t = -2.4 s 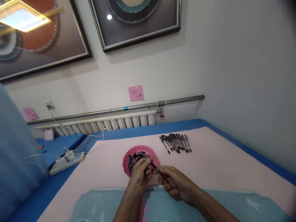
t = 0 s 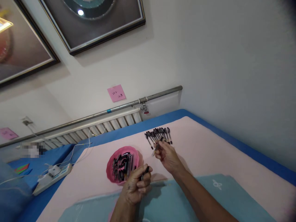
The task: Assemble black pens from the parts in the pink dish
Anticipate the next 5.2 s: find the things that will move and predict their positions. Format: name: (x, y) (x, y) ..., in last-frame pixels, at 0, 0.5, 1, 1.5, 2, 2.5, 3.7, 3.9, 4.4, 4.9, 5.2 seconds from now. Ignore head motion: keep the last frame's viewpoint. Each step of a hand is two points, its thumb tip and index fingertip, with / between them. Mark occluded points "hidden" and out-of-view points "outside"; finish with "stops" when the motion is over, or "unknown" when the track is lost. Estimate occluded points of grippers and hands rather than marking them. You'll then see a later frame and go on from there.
black pen with clear barrel: (157, 147) (159, 153) (166, 166) (165, 168) (168, 165) (167, 167) (145, 191) (142, 192) (145, 191) (142, 190) (146, 190)
black and clear pen cap: (145, 171) (142, 167) (140, 165) (145, 166) (146, 166) (146, 167) (136, 185) (136, 186) (137, 184) (137, 186) (138, 183)
left hand: (147, 163)/(151, 169) (142, 159)/(143, 157) (137, 158)/(139, 155) (139, 158)/(141, 156) (138, 160)/(146, 159) (138, 161)/(146, 163) (131, 174)/(139, 181) (131, 174)/(138, 182) (133, 173)/(139, 181) stops
right hand: (157, 141)/(156, 143) (159, 147)/(160, 151) (161, 166)/(160, 165) (161, 168)/(158, 165) (163, 164)/(162, 162) (162, 166)/(160, 165) (148, 196)/(141, 193) (143, 194)/(142, 205) (143, 193)/(141, 195) (141, 188)/(144, 201) (143, 191)/(146, 197)

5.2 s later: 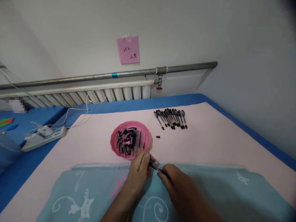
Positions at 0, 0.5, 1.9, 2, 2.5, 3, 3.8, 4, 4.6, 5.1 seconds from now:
black pen with clear barrel: (166, 175) (163, 173) (160, 173) (160, 173) (156, 177) (158, 189) (159, 136) (161, 135) (170, 134) (163, 140)
black and clear pen cap: (154, 165) (154, 164) (151, 164) (151, 164) (148, 167) (125, 155) (144, 140) (149, 135) (159, 131) (147, 139)
right hand: (160, 174)/(163, 180) (158, 173)/(158, 179) (157, 174)/(155, 177) (156, 175)/(156, 180) (151, 176)/(158, 182) (154, 190)/(163, 201) (156, 140)/(159, 139) (154, 138)/(157, 139) (165, 134)/(166, 137) (160, 138)/(159, 145)

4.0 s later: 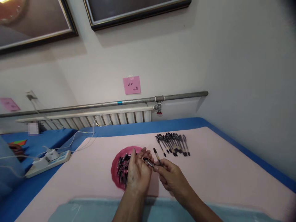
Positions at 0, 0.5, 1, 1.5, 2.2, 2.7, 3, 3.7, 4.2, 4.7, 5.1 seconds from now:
black pen with clear barrel: (160, 163) (171, 162) (164, 168) (158, 170) (159, 173) (156, 172) (160, 174) (159, 170) (162, 159) (170, 162) (170, 165)
black and clear pen cap: (149, 163) (160, 158) (148, 167) hidden hidden hidden hidden hidden hidden (147, 170) (147, 166)
left hand: (137, 148)/(145, 148) (146, 154)/(148, 152) (147, 156)/(146, 156) (153, 157)/(151, 166) (154, 159)/(150, 167) (146, 154)/(142, 164) (145, 155)/(143, 161) (144, 154)/(140, 163) (148, 157)/(145, 160) (148, 161)/(148, 157) (148, 163)/(145, 155)
right hand: (154, 166)/(158, 168) (165, 162)/(167, 166) (161, 166)/(160, 175) (157, 174)/(160, 185) (159, 171)/(161, 187) (162, 179)/(161, 178) (163, 175)/(163, 181) (161, 174)/(163, 180) (171, 162)/(172, 159) (171, 157)/(168, 161) (169, 162)/(166, 166)

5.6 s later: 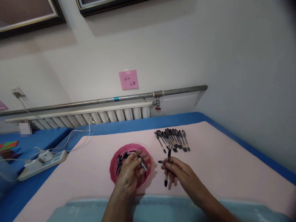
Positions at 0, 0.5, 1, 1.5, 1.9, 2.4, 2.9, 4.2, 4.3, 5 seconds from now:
black pen with clear barrel: (168, 166) (150, 171) (160, 169) (194, 139) (187, 139) stops
black and clear pen cap: (143, 164) (138, 159) (152, 160) (189, 133) (184, 133) stops
small black pen end piece: (160, 162) (160, 162) (160, 162) (160, 162) (160, 162) hidden hidden (148, 153) (149, 153) hidden
left hand: (142, 157)/(140, 152) (137, 152)/(134, 149) (147, 156)/(145, 151) (138, 154)/(136, 149) (122, 150)/(119, 147) (117, 153)/(118, 153) (117, 157)/(118, 158) (124, 162)/(126, 163) (121, 162)/(124, 163) (131, 168)/(132, 166)
right hand: (166, 162)/(163, 166) (156, 178)/(157, 190) (160, 169)/(160, 169) (194, 141)/(193, 138) (189, 139)/(186, 138) (161, 162)/(159, 165) (150, 162)/(146, 157) (149, 154)/(146, 157) (150, 154)/(146, 157) (148, 167)/(146, 171)

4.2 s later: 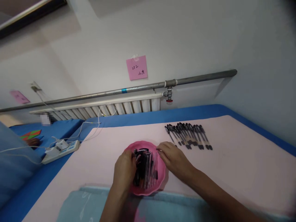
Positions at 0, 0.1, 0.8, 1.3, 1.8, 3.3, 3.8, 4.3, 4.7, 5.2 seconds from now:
left hand: (132, 156)/(134, 157) (129, 156)/(132, 157) (140, 163)/(140, 160) (142, 160)/(144, 158) (145, 160)/(146, 159) (134, 144)/(132, 142) (134, 143)/(131, 142) (134, 144)/(132, 143) (135, 144)/(133, 143) (136, 145)/(134, 144)
right hand: (160, 150)/(156, 153) (160, 150)/(156, 152) (158, 163)/(155, 167) (155, 166)/(154, 170) (159, 156)/(153, 158) (158, 161)/(148, 154) stops

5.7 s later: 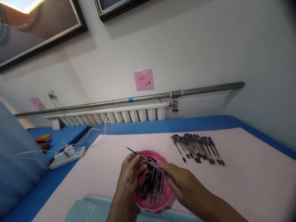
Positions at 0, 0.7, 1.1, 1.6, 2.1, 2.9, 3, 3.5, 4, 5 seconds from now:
clear pen barrel: (159, 169) (160, 169) (161, 168) (180, 167) (185, 165) (206, 181) (205, 181) (205, 180) (203, 181) (203, 179)
thin black ink refill: (137, 155) (138, 154) (141, 155) (173, 155) (184, 152) (213, 174) (213, 174) (213, 174) (213, 175) (211, 172)
left hand: (141, 154)/(139, 154) (147, 156)/(144, 156) (151, 159)/(150, 159) (142, 155)/(142, 156) (159, 177)/(162, 177) (192, 195)/(182, 191) (192, 195)/(182, 190) (188, 190)/(181, 187) (186, 177)/(191, 196) (191, 182)/(195, 198)
right hand: (167, 176)/(155, 167) (167, 176)/(155, 166) (165, 175)/(154, 166) (171, 161)/(170, 159) (182, 155)/(174, 157) (206, 171)/(200, 177) (205, 171)/(199, 177) (204, 173)/(196, 175) (204, 172)/(200, 173) (202, 174)/(201, 173)

